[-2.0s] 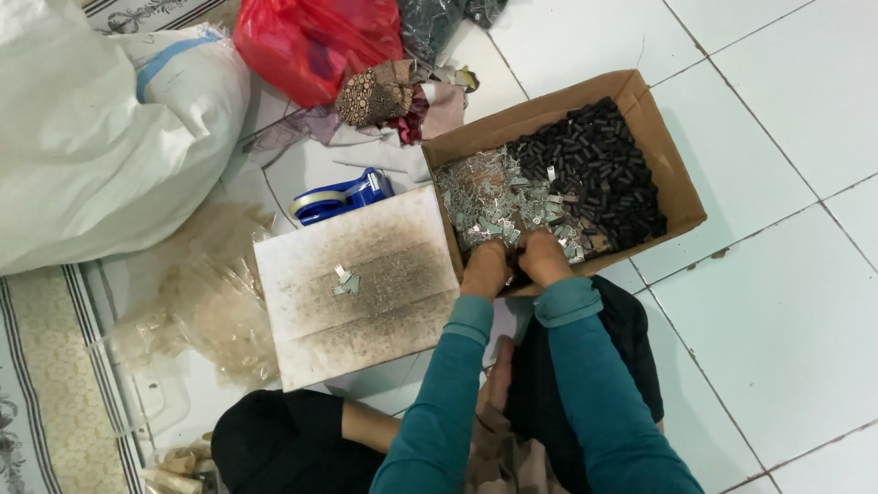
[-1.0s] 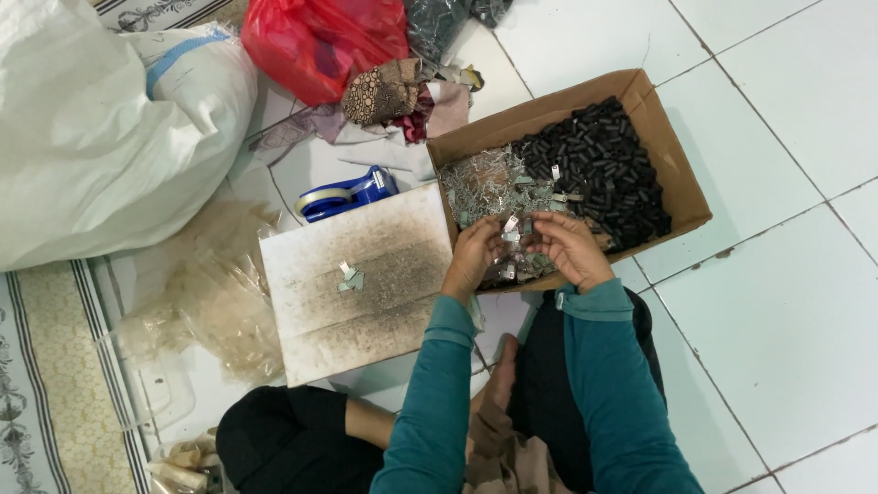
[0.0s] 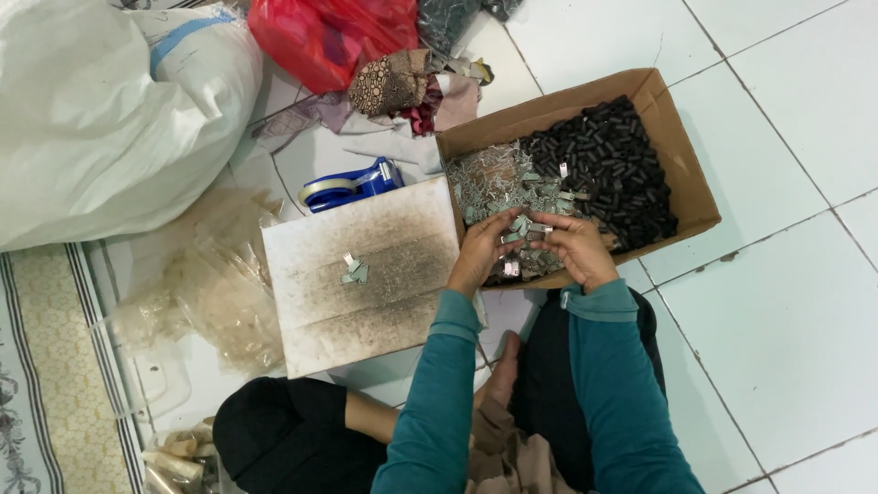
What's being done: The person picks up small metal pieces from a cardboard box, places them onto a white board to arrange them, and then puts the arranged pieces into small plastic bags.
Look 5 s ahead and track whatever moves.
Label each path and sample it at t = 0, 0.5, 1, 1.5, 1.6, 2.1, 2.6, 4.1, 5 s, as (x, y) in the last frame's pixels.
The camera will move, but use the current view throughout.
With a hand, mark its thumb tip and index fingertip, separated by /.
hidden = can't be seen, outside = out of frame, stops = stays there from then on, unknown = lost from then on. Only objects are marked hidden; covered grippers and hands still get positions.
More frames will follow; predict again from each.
handful of small metal pieces: (517, 231) (521, 230) (520, 232) (524, 231) (528, 231) (475, 237) (353, 269) (336, 267) (336, 267)
left hand: (508, 216)/(517, 208) (512, 220)/(519, 211) (530, 240)/(526, 215) (525, 234)/(523, 214) (524, 233)/(523, 214) (466, 242)/(460, 225) (327, 277)/(339, 246) (505, 254)/(511, 239) (494, 215)/(502, 202)
right hand: (543, 237)/(537, 216) (540, 229)/(538, 214) (534, 230)/(532, 220) (535, 229)/(532, 221) (538, 224)/(533, 218) (480, 235)/(477, 225) (376, 260)/(372, 249) (534, 251)/(531, 242) (541, 201)/(525, 211)

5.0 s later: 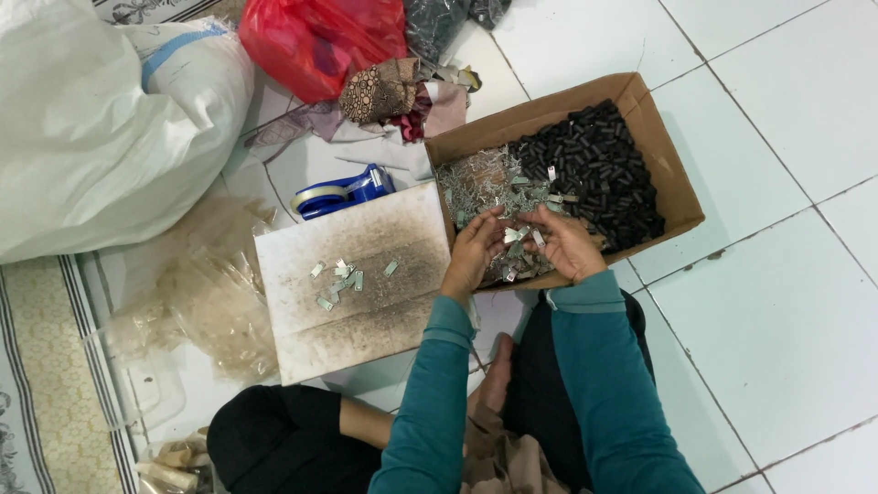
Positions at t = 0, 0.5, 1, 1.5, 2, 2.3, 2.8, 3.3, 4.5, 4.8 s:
handful of small metal pieces: (519, 236) (458, 237) (409, 251) (377, 269) stops
handful of small metal pieces: hidden hidden hidden (517, 230) (515, 228) (519, 225) (518, 214) (521, 221) (474, 239) (401, 270)
left hand: (493, 218)/(500, 205) (410, 223)/(435, 216) (377, 237)/(373, 221) (506, 248)/(504, 240) (500, 225)/(504, 210) (514, 219)/(514, 210) (515, 219)/(507, 204) (510, 213)/(507, 209) (434, 225)/(466, 224) (364, 271)/(389, 259)
right hand: (540, 203)/(524, 213) (476, 206)/(459, 212) (429, 231)/(424, 215) (520, 237)/(520, 211) (520, 223)/(523, 217) (522, 220)/(521, 206) (528, 215)/(524, 193) (525, 214)/(522, 195) (496, 230)/(492, 212) (417, 274)/(408, 258)

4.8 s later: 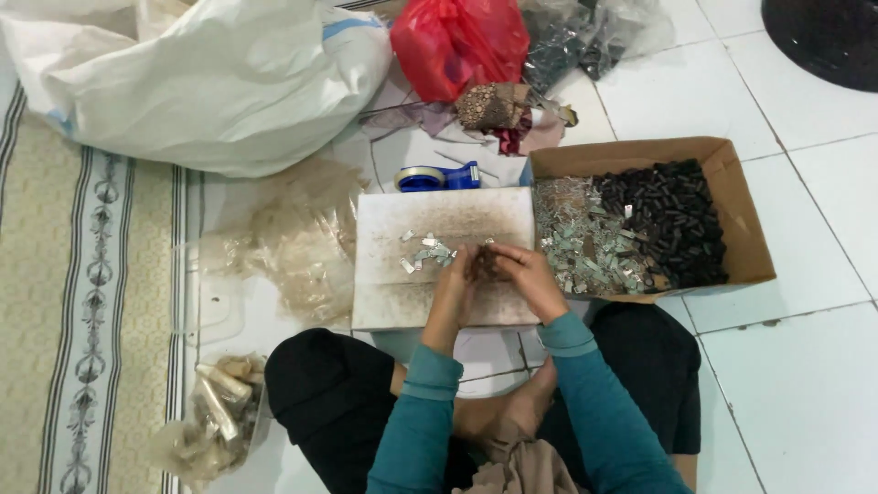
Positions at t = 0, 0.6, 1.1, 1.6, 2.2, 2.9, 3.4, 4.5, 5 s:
handful of small metal pieces: (486, 252) (421, 253) hidden hidden hidden hidden hidden hidden hidden
small clear plastic bag: hidden hidden (287, 272) (288, 255) (258, 263) (360, 234) (369, 274) (286, 281) (327, 276)
left hand: (461, 240)/(476, 242) (341, 259)/(363, 255) (270, 313)/(278, 301) (263, 304)/(269, 294) (283, 299)/(282, 287) (369, 307)/(376, 297) (349, 292)/(365, 300) (296, 324)/(291, 298) (331, 303)/(333, 284)
right hand: (497, 260)/(491, 246) (436, 261)/(426, 249) (320, 280)/(318, 276) (277, 267)/(268, 259) (225, 253)/(221, 246) (396, 207)/(392, 183) (383, 314)/(384, 309) (401, 271)/(405, 260) (470, 269)/(474, 266)

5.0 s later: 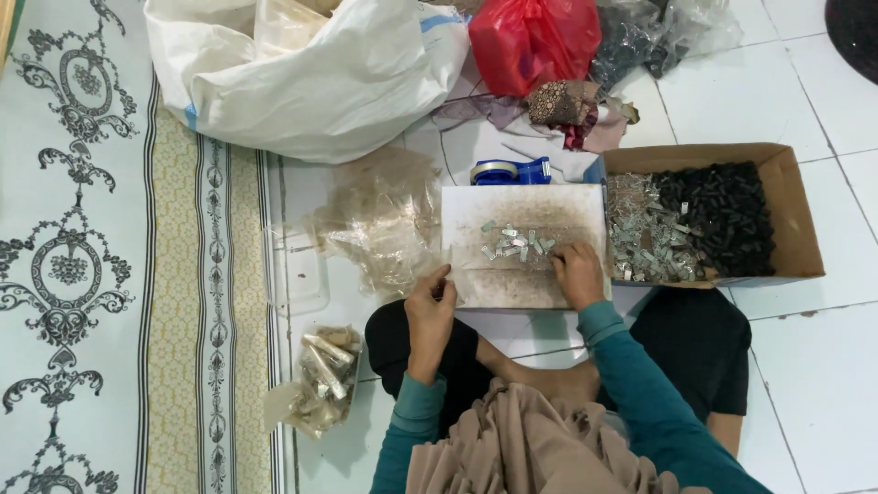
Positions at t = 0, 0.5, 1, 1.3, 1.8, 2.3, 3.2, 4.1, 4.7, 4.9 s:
small clear plastic bag: (443, 261) (463, 265) (480, 267) (506, 257) (490, 234) (482, 244) (484, 235) (512, 225) (472, 220) (465, 218)
left hand: (448, 286)/(447, 268) (452, 282)/(452, 262) (494, 276)/(494, 238) (510, 256)/(527, 244) (470, 241)/(479, 214) (475, 253)/(485, 231) (471, 246)/(476, 222) (499, 237)/(506, 211) (457, 228)/(462, 196) (450, 231)/(453, 198)
right hand: (553, 258)/(557, 255) (473, 282)/(475, 272) (507, 259)/(512, 253) (539, 254)/(545, 252) (545, 221)/(546, 216) (544, 255)/(544, 249) (513, 228)/(512, 221) (540, 228)/(549, 222) (488, 245)/(493, 215) (489, 252)/(494, 230)

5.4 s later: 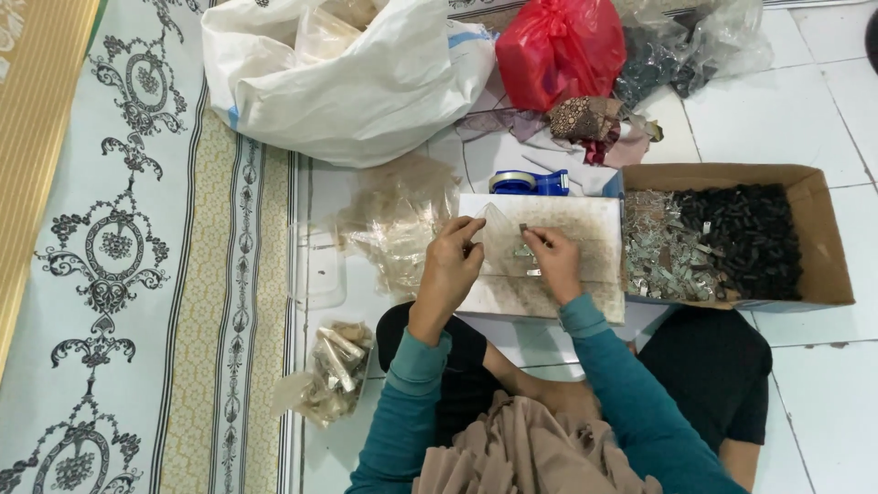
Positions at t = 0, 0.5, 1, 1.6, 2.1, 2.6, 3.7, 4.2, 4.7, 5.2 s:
small clear plastic bag: (495, 233) (496, 226) (523, 240) (547, 243) (494, 209) (520, 238) (517, 233) (539, 244) (511, 224) (505, 237)
left hand: (477, 248)/(484, 220) (480, 234)/(487, 203) (505, 250)/(515, 223) (528, 251)/(537, 226) (475, 223)/(482, 190) (503, 247)/(512, 221) (500, 243)/(508, 217) (522, 250)/(533, 223) (495, 238)/(502, 209) (488, 247)/(494, 219)
right hand: (524, 236)/(526, 233) (561, 204)/(556, 195) (542, 253)/(547, 249) (584, 235)/(581, 227) (543, 257)/(537, 250) (537, 265)/(541, 262) (531, 255)/(535, 252) (582, 241)/(574, 233) (556, 206)/(552, 196) (530, 250)/(532, 246)

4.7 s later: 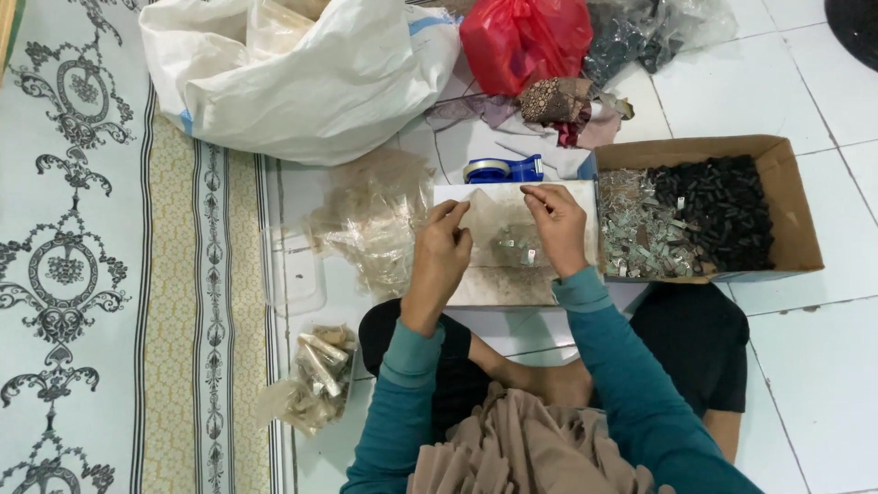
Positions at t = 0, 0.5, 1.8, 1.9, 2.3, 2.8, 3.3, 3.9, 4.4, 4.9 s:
small clear plastic bag: (480, 220) (476, 233) (497, 229) (495, 223) (481, 220) (504, 236) (510, 229) (489, 227) (486, 235) (450, 249)
left hand: (465, 235)/(470, 205) (459, 244)/(464, 215) (481, 241)/(487, 213) (476, 239)/(481, 209) (465, 231)/(472, 202) (489, 242)/(498, 213) (491, 240)/(499, 211) (469, 236)/(479, 206) (466, 230)/(488, 198) (437, 218)/(456, 184)
right hand: (528, 197)/(522, 187) (507, 243)/(510, 238) (508, 215)/(502, 205) (526, 210)/(523, 201) (530, 263)/(526, 245) (529, 264)/(541, 259) (525, 216)/(527, 205) (522, 252)/(525, 250) (502, 215)/(483, 207) (456, 245)/(470, 240)

